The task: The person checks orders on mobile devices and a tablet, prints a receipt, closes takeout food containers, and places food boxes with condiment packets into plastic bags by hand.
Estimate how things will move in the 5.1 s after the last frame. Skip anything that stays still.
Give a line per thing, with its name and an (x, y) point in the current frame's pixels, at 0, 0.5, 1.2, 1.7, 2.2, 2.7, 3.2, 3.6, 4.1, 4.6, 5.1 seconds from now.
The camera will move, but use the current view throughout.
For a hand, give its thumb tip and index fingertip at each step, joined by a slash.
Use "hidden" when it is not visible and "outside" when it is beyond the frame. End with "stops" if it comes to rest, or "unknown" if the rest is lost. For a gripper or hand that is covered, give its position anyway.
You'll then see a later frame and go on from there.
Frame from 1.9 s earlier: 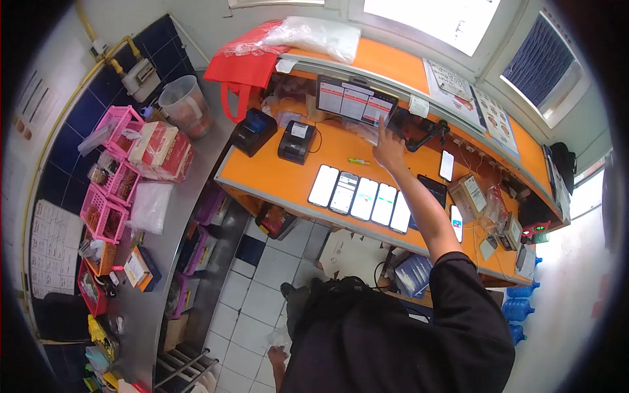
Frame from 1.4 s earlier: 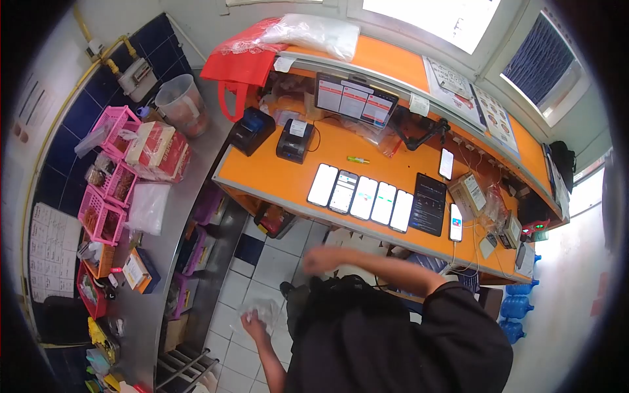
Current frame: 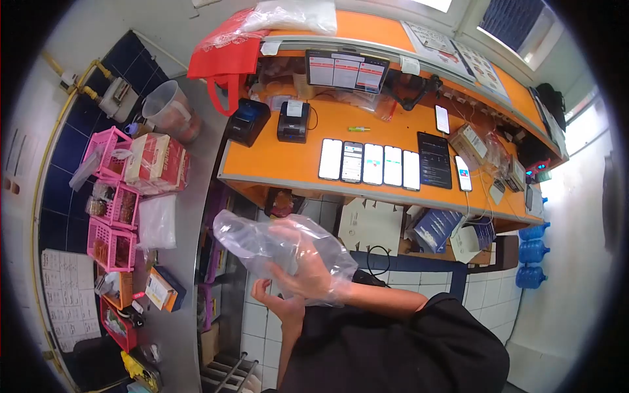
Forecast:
clear plastic takeout bag: (285, 253) (215, 306) (185, 335) (145, 350) (141, 330) (163, 344) (178, 340) (169, 336) (151, 323) (156, 321) (163, 319)
orange and blue katsu food box: (164, 289) (164, 289) (164, 289) (161, 289) (169, 286) (163, 288) (159, 338) (178, 333) (172, 302) (165, 318) (172, 310)
white and yellow paper card: (158, 290) (158, 290) (158, 290) (152, 290) (166, 261) stops
left hand: (283, 274)/(270, 279) (170, 317)/(160, 312) (172, 342)/(160, 328) (155, 353)/(153, 359) (142, 339)/(139, 339) (165, 361)/(171, 362) (171, 348)/(173, 346) (172, 356)/(170, 352) (142, 343)/(134, 348) (148, 305)/(148, 303) (170, 310)/(155, 308)
right hand: (273, 260)/(275, 228) (238, 291)/(247, 265) (210, 366)/(211, 361) (157, 297)/(135, 279) (161, 298)/(145, 275) (160, 303)/(141, 290) (159, 347)/(135, 340) (174, 332)/(161, 345) (172, 318)/(163, 317) (162, 311)/(158, 306) (145, 284)/(144, 281)

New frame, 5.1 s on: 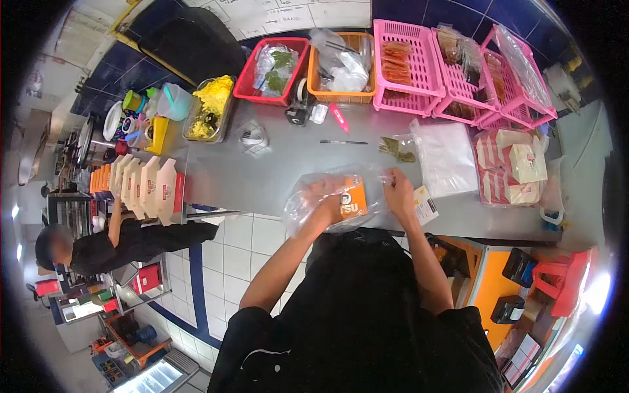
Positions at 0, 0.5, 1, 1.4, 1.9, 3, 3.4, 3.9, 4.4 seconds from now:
clear plastic takeout bag: (334, 199) (338, 208) (356, 204) (356, 189) (349, 187) (336, 197) (343, 193) (354, 191) (359, 192)
orange and blue katsu food box: (344, 198) (350, 203) (361, 203) (351, 185) (337, 189) (338, 190) (343, 180) (359, 193) (359, 193)
left hand: (349, 208)/(343, 177) (366, 221)/(350, 181) (375, 223)/(362, 183) (338, 214)/(329, 168) (296, 212)/(288, 208) (275, 235)/(281, 201) (299, 240)/(297, 211) (306, 222)/(309, 192) (296, 233)/(309, 197)
right hand: (385, 177)/(387, 171) (383, 179)/(379, 170) (409, 171)/(401, 163) (409, 186)/(401, 177) (398, 174)/(392, 164) (334, 186)/(325, 175) (343, 183)/(338, 165) (394, 182)/(386, 178) (413, 220)/(440, 187)

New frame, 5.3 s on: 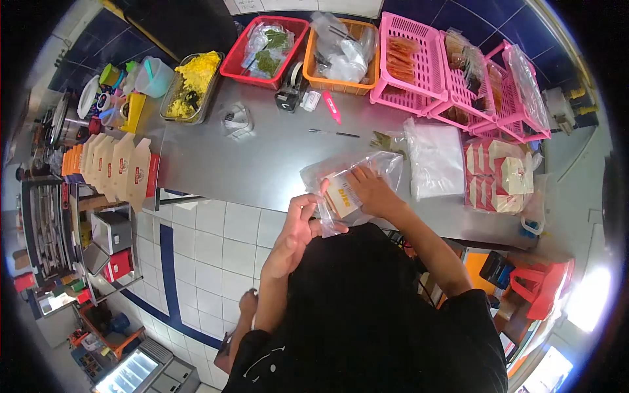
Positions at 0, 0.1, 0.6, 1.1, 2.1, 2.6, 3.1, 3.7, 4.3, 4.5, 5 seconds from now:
clear plastic cutlery wrapper: hidden hidden hidden (327, 36) (327, 36) (327, 36) (324, 30) (322, 31) (341, 7) outside (410, 9)
crumpled empty clear wrapper: hidden hidden hidden hidden (359, 36) (382, 31) (361, 38) (379, 35) (399, 32) (406, 32) (444, 83)
black plastic cutlery: hidden hidden hidden hidden hidden hidden hidden hidden hidden (361, 23) (367, 56)
right hand: (359, 195)/(342, 172) (364, 195)/(348, 173) (394, 169)/(404, 160) (355, 76)/(361, 76) (370, 27)/(372, 26) (385, 3)/(386, 7) (337, 47)/(334, 46) (334, 24)/(342, 20) outside outside (447, 28)/(427, 22)

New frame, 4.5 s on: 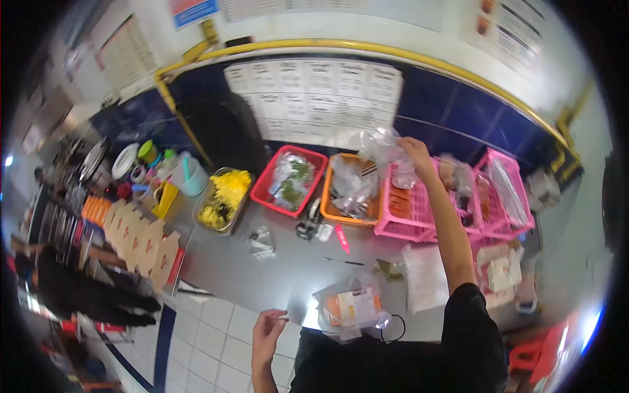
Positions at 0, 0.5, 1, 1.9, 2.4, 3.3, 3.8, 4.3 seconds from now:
clear plastic cutlery wrapper: (379, 145) (402, 178) (421, 243) (410, 275) outside (395, 359) (396, 312) hidden
crumpled empty clear wrapper: (404, 174) (426, 229) (470, 295) (447, 281) outside (394, 359) hidden hidden
black plastic cutlery: (369, 169) (371, 203) (373, 246) (349, 236) (367, 212) hidden hidden hidden
left hand: (283, 318)/(280, 309) (392, 222)/(382, 194) (371, 228)/(375, 228) (350, 213)/(363, 201) (377, 222)/(385, 202) (332, 328)/(350, 309) (319, 323)/(330, 318) (322, 332)/(333, 328)
right hand: (400, 136)/(396, 137) (430, 184)/(416, 178) (489, 280)/(488, 277) (442, 282)/(435, 277) outside (415, 362)/(405, 340) (374, 309)/(377, 302) (362, 276)/(366, 268)

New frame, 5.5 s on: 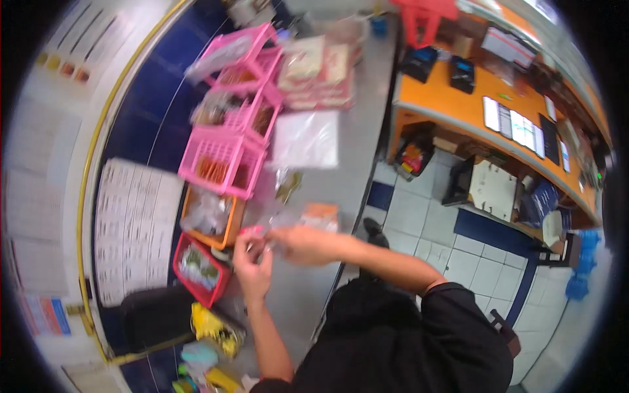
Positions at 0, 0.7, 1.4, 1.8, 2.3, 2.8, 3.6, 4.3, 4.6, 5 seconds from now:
clear plastic takeout bag: (305, 224) (298, 235) (317, 237) (322, 244) (480, 261) (544, 214) (538, 297) (512, 234) (456, 282) (312, 275)
orange and blue katsu food box: (319, 220) (319, 220) (317, 228) (316, 231) (427, 230) (494, 187) (473, 284) (495, 207) (456, 259) (314, 265)
white and yellow paper card: hidden hidden (297, 244) (297, 261) (488, 314) (581, 237) (530, 362) (502, 280) (441, 328) (299, 311)
left hand: (266, 247)/(257, 232) (293, 229)/(290, 217) (331, 238)/(308, 227) (274, 292)/(292, 276) (399, 209)/(463, 182) (452, 189)/(492, 154) (496, 322)/(512, 298) (504, 266)/(523, 245) (398, 284)/(415, 254) (325, 346)/(319, 336)
right hand: (284, 255)/(270, 237) (320, 243)/(310, 189) (297, 234)/(293, 217) (291, 243)/(280, 236) (501, 275)/(534, 251) (583, 183)/(596, 169) (547, 304)/(558, 305) (519, 278)/(529, 259) (472, 302)/(463, 294) (303, 296)/(306, 290)

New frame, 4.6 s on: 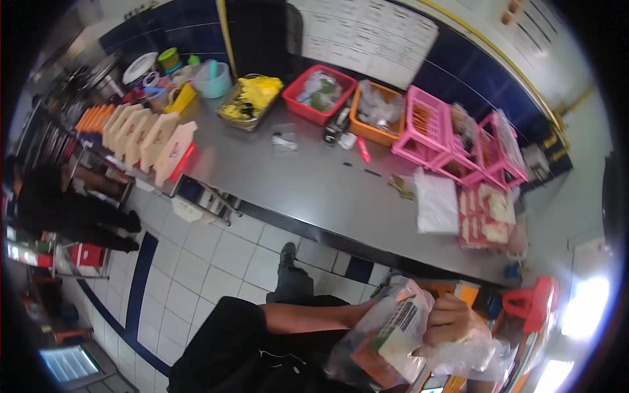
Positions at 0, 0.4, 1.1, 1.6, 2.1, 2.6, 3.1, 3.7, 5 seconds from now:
clear plastic takeout bag: (403, 339) (348, 204) (302, 186) (295, 186) (296, 190) (301, 193) (305, 190) (301, 170) (309, 169)
orange and blue katsu food box: (391, 339) (335, 199) (303, 186) (295, 183) (297, 189) (302, 192) (306, 188) (307, 167) (314, 171)
white and yellow paper card: (403, 334) (342, 201) hidden hidden hidden hidden hidden (304, 161) (308, 164)
left hand: (388, 291)/(412, 301) (290, 223)/(298, 217) (297, 194)/(294, 193) (291, 192)/(292, 181) (294, 198)/(292, 195) (297, 201)/(294, 195) (298, 192)/(296, 190) (294, 174)/(298, 162) (299, 171)/(301, 164)
right hand: (417, 352)/(432, 339) (348, 202)/(355, 205) (312, 187)/(309, 178) (277, 131)/(276, 130) (275, 133)/(276, 130) (276, 130)/(277, 128) (297, 102)/(297, 102) (307, 176)/(307, 166) (306, 174)/(308, 173)

